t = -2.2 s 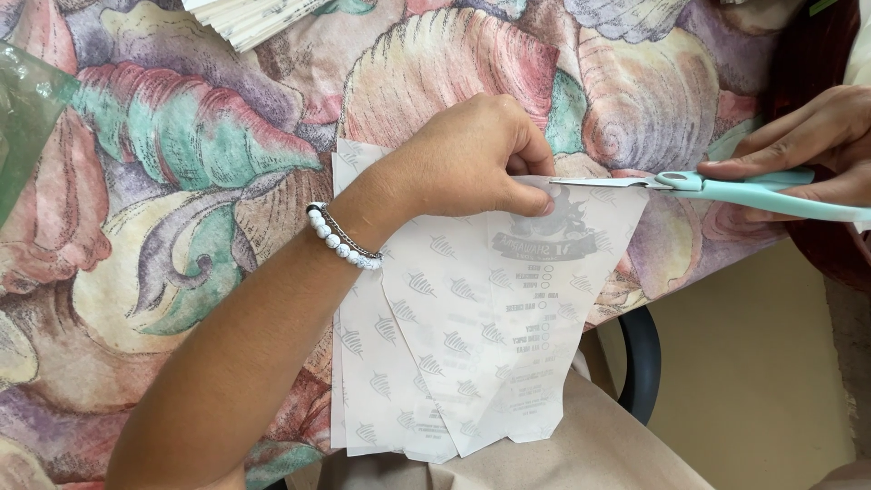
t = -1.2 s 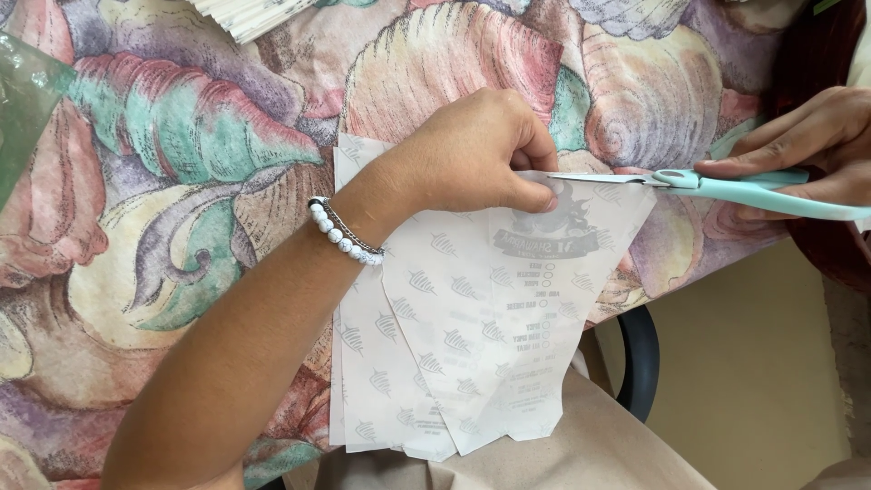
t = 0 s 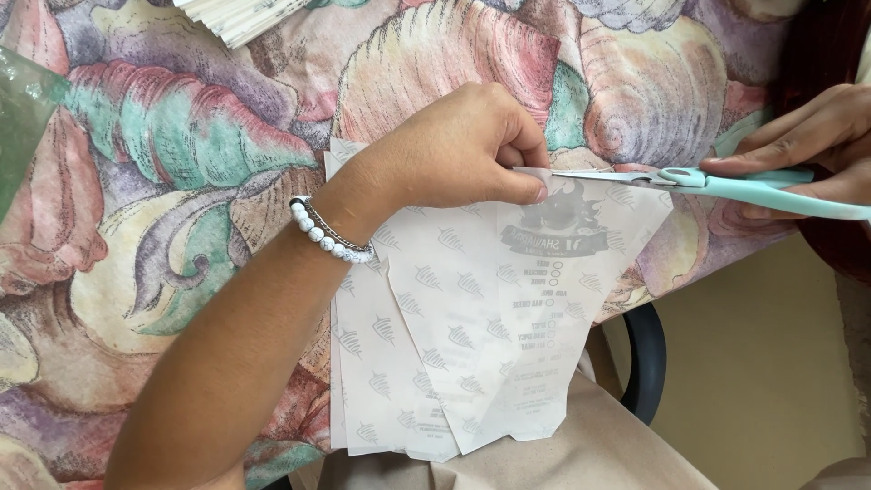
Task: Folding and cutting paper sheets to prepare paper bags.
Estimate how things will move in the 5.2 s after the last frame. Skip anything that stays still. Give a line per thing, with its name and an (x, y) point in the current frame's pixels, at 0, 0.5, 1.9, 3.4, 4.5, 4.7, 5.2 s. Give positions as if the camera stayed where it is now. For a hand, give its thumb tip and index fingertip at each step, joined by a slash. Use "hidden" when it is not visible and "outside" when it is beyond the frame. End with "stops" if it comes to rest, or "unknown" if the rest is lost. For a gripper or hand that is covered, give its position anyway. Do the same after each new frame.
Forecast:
mint-handled scissors: (697, 180) (692, 180) (683, 179) (671, 180) (693, 177) stops
white printed paper sheet: (510, 295) (511, 295) (514, 297) (516, 297) (537, 289) stops
left hand: (538, 196)/(527, 200) (540, 196)/(536, 199) (531, 201)/(553, 185) (531, 205)/(554, 192) (543, 197)/(549, 194) stops
right hand: (753, 233)/(722, 204) (737, 230)/(707, 192) (732, 230)/(703, 197) (720, 225)/(682, 171) (740, 237)/(725, 207) (742, 233)/(720, 202) (747, 236)/(719, 203)

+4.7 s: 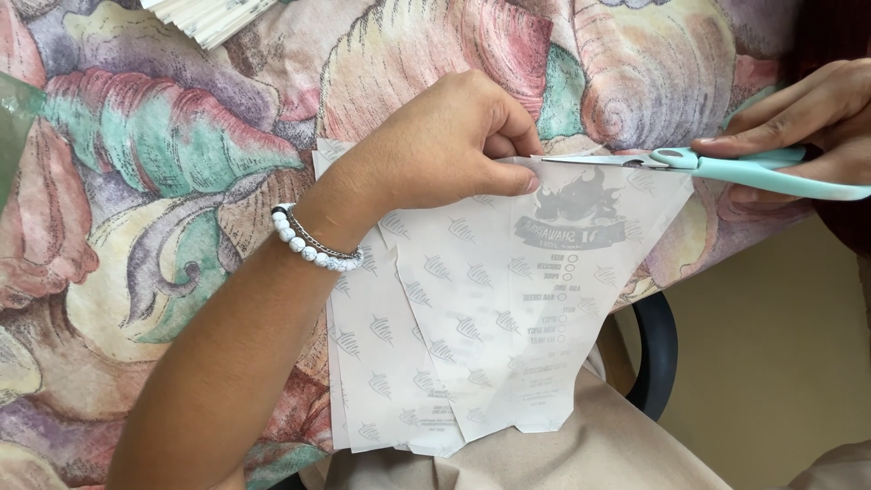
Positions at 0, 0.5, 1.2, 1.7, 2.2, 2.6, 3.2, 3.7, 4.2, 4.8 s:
mint-handled scissors: (689, 161) (686, 159) (687, 158) (682, 158) (681, 158) (687, 158) (789, 31) (653, 111) (696, 135) (724, 110)
white printed paper sheet: (524, 286) (526, 286) (528, 286) (525, 285) (525, 286) (527, 286) (524, 282) (492, 285) (537, 294) (597, 267)
white printed paper sheet: (384, 347) (384, 347) (384, 347) (384, 347) (384, 347) (384, 347) (384, 347) (384, 347) (384, 347) (442, 269)
left hand: (534, 189)/(537, 187) (535, 186)/(531, 185) (534, 185)/(539, 182) (530, 182)/(535, 183) (532, 183)/(536, 177) (533, 183)/(542, 178) (523, 171)/(575, 101) (440, 148)/(465, 109) (402, 120)/(431, 119) (460, 92)/(469, 97)
right hand: (742, 220)/(716, 189) (747, 223)/(714, 191) (739, 225)/(720, 198) (739, 221)/(711, 192) (744, 220)/(713, 196) (746, 219)/(717, 197) (718, 178)/(763, 30) (610, 219)/(664, 111) (656, 222)/(734, 125) (708, 235)/(738, 84)

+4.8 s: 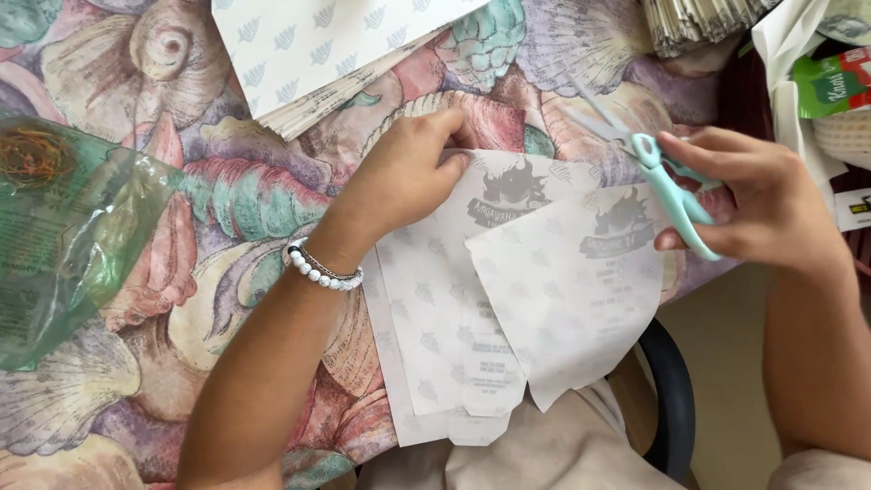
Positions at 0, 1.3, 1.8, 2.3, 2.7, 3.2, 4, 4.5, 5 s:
mint-handled scissors: (651, 159) (591, 127) (579, 134) (582, 120) (588, 114) (587, 112) (543, 190) (582, 160) (602, 125)
white printed paper sheet: (574, 283) (595, 270) (595, 270) (595, 270) (616, 307) (534, 272) (540, 310) (569, 281) (612, 264)
white printed paper sheet: (446, 279) (437, 247) (437, 254) (443, 248) (421, 230) (421, 230) (443, 258) (457, 323) (458, 305)
white printed paper sheet: (429, 425) (429, 425) (429, 425) (429, 425) (429, 425) (429, 425) (415, 409) (408, 420) hidden
left hand: (457, 157)/(464, 160) (463, 122)/(450, 128) (464, 124)/(451, 130) (463, 125)/(421, 76) (609, 321)/(588, 219) (502, 223)/(508, 237) (459, 274)/(446, 222) (464, 249)/(437, 178) (439, 232)/(437, 204)
right hand: (658, 252)/(657, 141) (648, 143)/(600, 114) (637, 151)/(588, 124) (632, 139)/(590, 108) (637, 136)/(595, 107) (633, 133)/(595, 104) (562, 251)/(584, 151) (564, 248)/(596, 138) (588, 203)/(633, 95)

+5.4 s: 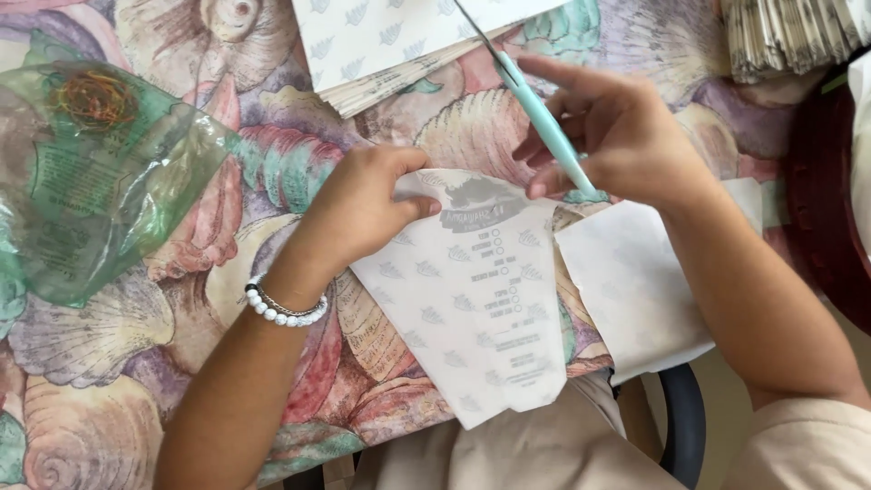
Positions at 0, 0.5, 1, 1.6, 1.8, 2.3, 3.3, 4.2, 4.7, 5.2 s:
mint-handled scissors: (517, 82) (537, 74) (540, 78) (545, 78) (545, 77) (543, 78) (553, 74) (596, 189) (594, 184) (595, 181)
white printed paper sheet: (476, 286) (475, 274) (477, 271) (481, 270) (481, 271) (480, 271) (470, 273) (461, 298) (465, 295) (471, 293)
left hand: (439, 210)/(434, 161) (439, 198)/(438, 190) (439, 199)/(442, 187) (441, 199)/(439, 190) (440, 200)/(434, 198) (437, 201)/(439, 197) (446, 177)/(442, 191) (451, 206)/(432, 230) (451, 205)/(426, 230) (454, 204)/(455, 210)
right hand: (537, 201)/(518, 63) (537, 170)/(540, 68) (538, 167)/(540, 70) (541, 168)/(544, 68) (541, 168)/(546, 70) (541, 162)/(548, 72) (553, 165)/(555, 74) (671, 222)/(589, 181) (666, 222)/(589, 175) (669, 224)/(588, 171)

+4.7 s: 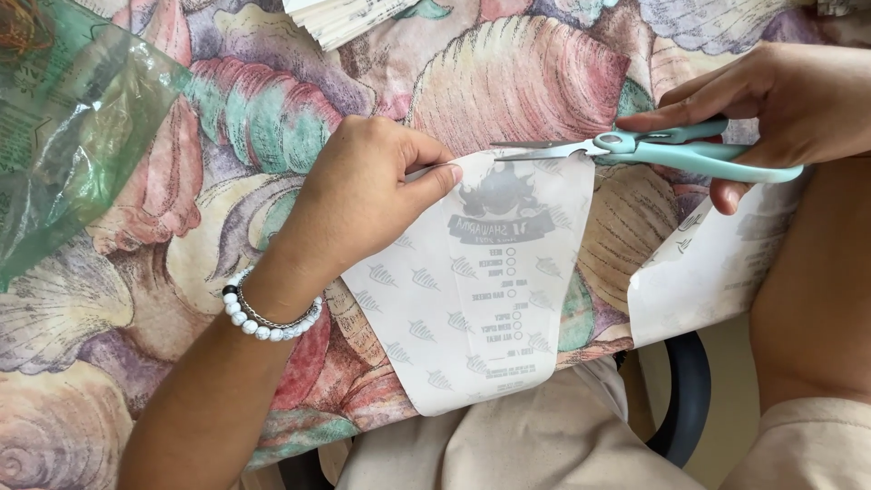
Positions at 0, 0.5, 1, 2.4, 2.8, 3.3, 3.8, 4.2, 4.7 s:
mint-handled scissors: (626, 144) (628, 140) (635, 145) (644, 152) (652, 91) (597, 33) (605, 26) (605, 24) (597, 43)
white printed paper sheet: (474, 279) (481, 277) (481, 279) (489, 281) (493, 274) (504, 263) (528, 262) (503, 261) (493, 267)
left hand: (458, 169)/(427, 200) (463, 169)/(463, 176) (464, 171)/(456, 185) (474, 170)/(475, 177) (477, 164)/(461, 178) (475, 156)/(453, 172) (485, 161)/(473, 172) (479, 157)/(467, 165) (478, 165)/(479, 166)
right hand: (710, 192)/(621, 133) (712, 195)/(620, 128) (723, 216)/(620, 125) (746, 217)/(627, 129) (731, 160)/(633, 77) (611, 142)/(579, 33) (599, 137)/(589, 17) (610, 143)/(595, 18) (638, 172)/(599, 32)

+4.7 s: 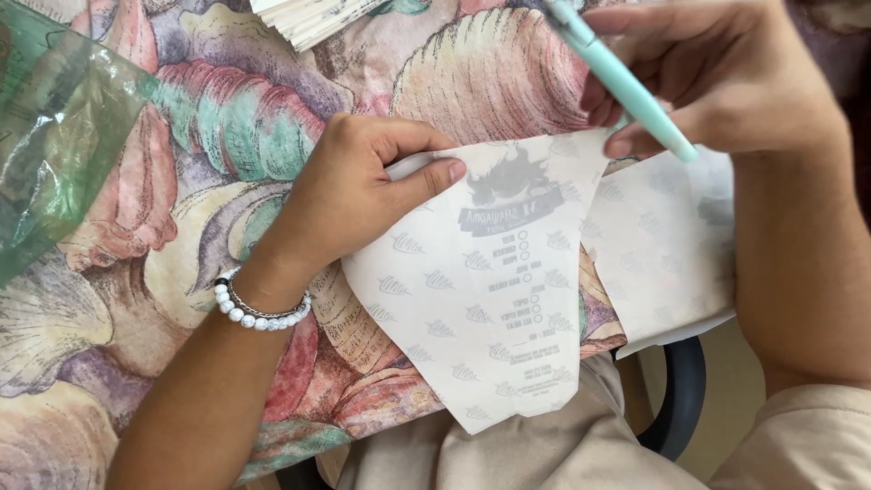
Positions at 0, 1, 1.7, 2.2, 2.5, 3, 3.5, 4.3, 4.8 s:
mint-handled scissors: (581, 38) (638, 121) (629, 131) (635, 137) (628, 137) (630, 136) (629, 135) (632, 133) (636, 133)
right hand: (627, 170)/(583, 26) (718, 176)/(629, 108) (711, 194)/(617, 112) (721, 197)/(627, 117) (708, 185)/(617, 125) (700, 175)/(620, 125) (707, 187)/(624, 121) (706, 165)/(636, 121) (715, 194)/(627, 113)

